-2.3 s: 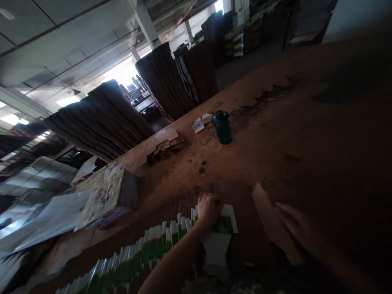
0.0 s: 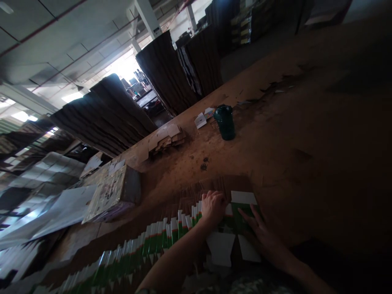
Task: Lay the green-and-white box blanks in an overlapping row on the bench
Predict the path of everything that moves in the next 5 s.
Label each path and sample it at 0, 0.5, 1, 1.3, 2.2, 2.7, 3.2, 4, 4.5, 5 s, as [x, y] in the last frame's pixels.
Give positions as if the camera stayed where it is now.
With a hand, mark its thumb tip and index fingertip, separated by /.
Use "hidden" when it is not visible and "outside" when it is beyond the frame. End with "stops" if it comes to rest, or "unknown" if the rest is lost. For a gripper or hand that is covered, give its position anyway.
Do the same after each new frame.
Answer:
green-and-white box blank: hidden hidden hidden hidden hidden [234, 214] [246, 221] [236, 219] [243, 215] hidden
left hand: [226, 201]/[226, 204] [240, 213]/[236, 192] [226, 200]/[224, 194] [225, 198]/[227, 202] [240, 212]/[238, 193] [225, 188]/[224, 184] [226, 196]/[226, 199] [234, 203]/[231, 194] [240, 200]/[236, 184] [230, 194]/[231, 193]
right hand: [242, 228]/[239, 211] [303, 229]/[291, 206] [274, 218]/[275, 213] [269, 211]/[260, 205] [279, 224]/[268, 211] [243, 224]/[250, 249] [278, 205]/[268, 198] [247, 225]/[241, 208] [294, 222]/[281, 200] unknown

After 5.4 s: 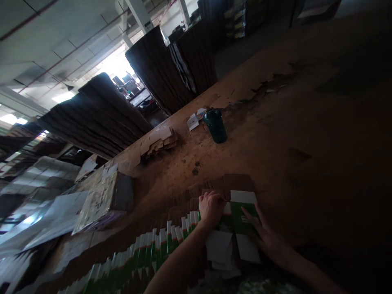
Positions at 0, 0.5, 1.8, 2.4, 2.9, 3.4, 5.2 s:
green-and-white box blank: hidden hidden hidden hidden [233, 217] [245, 226] hidden
left hand: [222, 201]/[225, 203] [227, 203]/[225, 203] [224, 198]/[226, 200] [237, 211]/[233, 192] [225, 189]/[224, 182] [225, 198]/[227, 201] [226, 199]/[228, 202]
right hand: [243, 229]/[240, 210] [241, 228]/[238, 209] [253, 220]/[249, 205] [263, 229]/[256, 210] [246, 222]/[246, 232] [281, 211]/[272, 207] [284, 212]/[277, 207]

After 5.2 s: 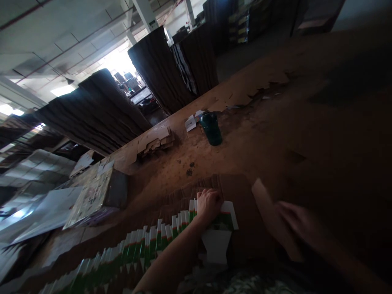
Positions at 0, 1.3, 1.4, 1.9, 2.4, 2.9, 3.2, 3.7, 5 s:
left hand: [220, 199]/[222, 202] [220, 188]/[221, 183] [219, 190]/[218, 185] [218, 198]/[220, 200] [225, 206]/[223, 193] [226, 206]/[224, 190] [218, 200]/[216, 195] [215, 201]/[217, 204] [215, 203]/[215, 199]
right hand: [272, 208]/[267, 205] [241, 225]/[236, 227] [237, 227]/[239, 241] [254, 214]/[248, 206] [236, 225]/[234, 209] [284, 232]/[272, 209] [251, 226]/[253, 230] [235, 228]/[234, 211] unknown

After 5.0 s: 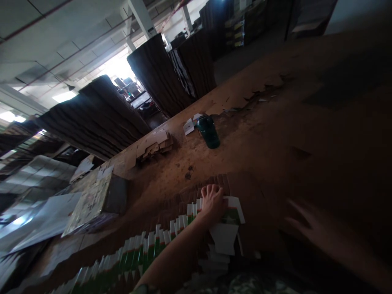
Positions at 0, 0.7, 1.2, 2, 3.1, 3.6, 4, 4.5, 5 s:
green-and-white box blank: hidden hidden hidden [240, 224] [237, 224] [241, 225] [241, 228] [231, 204] [240, 222]
left hand: [225, 197]/[224, 194] [225, 199]/[226, 202] [239, 210]/[238, 194] [227, 199]/[227, 198] [241, 214]/[234, 200] [197, 204]/[198, 202] [199, 196]/[200, 197] [194, 181]/[196, 178] [226, 203]/[228, 203]

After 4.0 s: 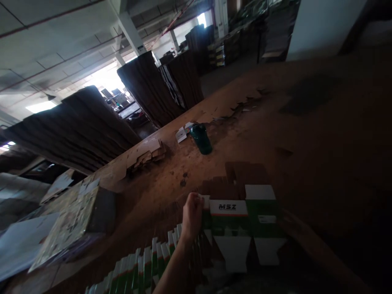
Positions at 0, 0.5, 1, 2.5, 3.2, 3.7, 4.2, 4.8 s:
green-and-white box blank: [245, 223] [233, 201] [242, 219] hidden hidden hidden hidden hidden
green-and-white box blank: hidden hidden hidden [253, 222] [241, 221] hidden hidden hidden
green-and-white box blank: hidden hidden hidden hidden hidden [244, 210] [248, 221] [242, 220]
left hand: [202, 197]/[202, 198] [195, 182]/[196, 180] [227, 202]/[228, 202] [228, 198]/[229, 201] [240, 205]/[234, 192] [230, 187]/[228, 180] [228, 197]/[231, 199] [239, 204]/[235, 192]
right hand: [276, 217]/[269, 210] [270, 204]/[263, 206] [264, 209]/[263, 211] unknown

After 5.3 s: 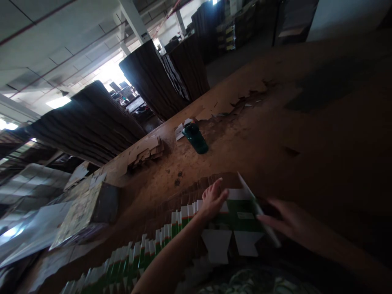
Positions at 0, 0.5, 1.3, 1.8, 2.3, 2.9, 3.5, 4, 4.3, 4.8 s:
green-and-white box blank: [258, 211] [241, 223] [230, 220] hidden hidden hidden hidden hidden hidden hidden
green-and-white box blank: hidden hidden hidden [229, 214] [239, 223] [230, 220] hidden hidden hidden hidden
green-and-white box blank: hidden hidden hidden hidden hidden hidden [228, 210] [233, 219] stops
left hand: [225, 193]/[223, 182] [219, 197]/[221, 199] [230, 208]/[228, 191] [223, 190]/[220, 181] [220, 198]/[221, 200] [234, 209]/[230, 191] [222, 188]/[221, 182] [220, 196]/[221, 199] [228, 202]/[227, 196] [230, 196]/[226, 182]
right hand: [257, 217]/[249, 207] [286, 199]/[280, 197] [246, 223]/[242, 208] [241, 221]/[238, 223] unknown

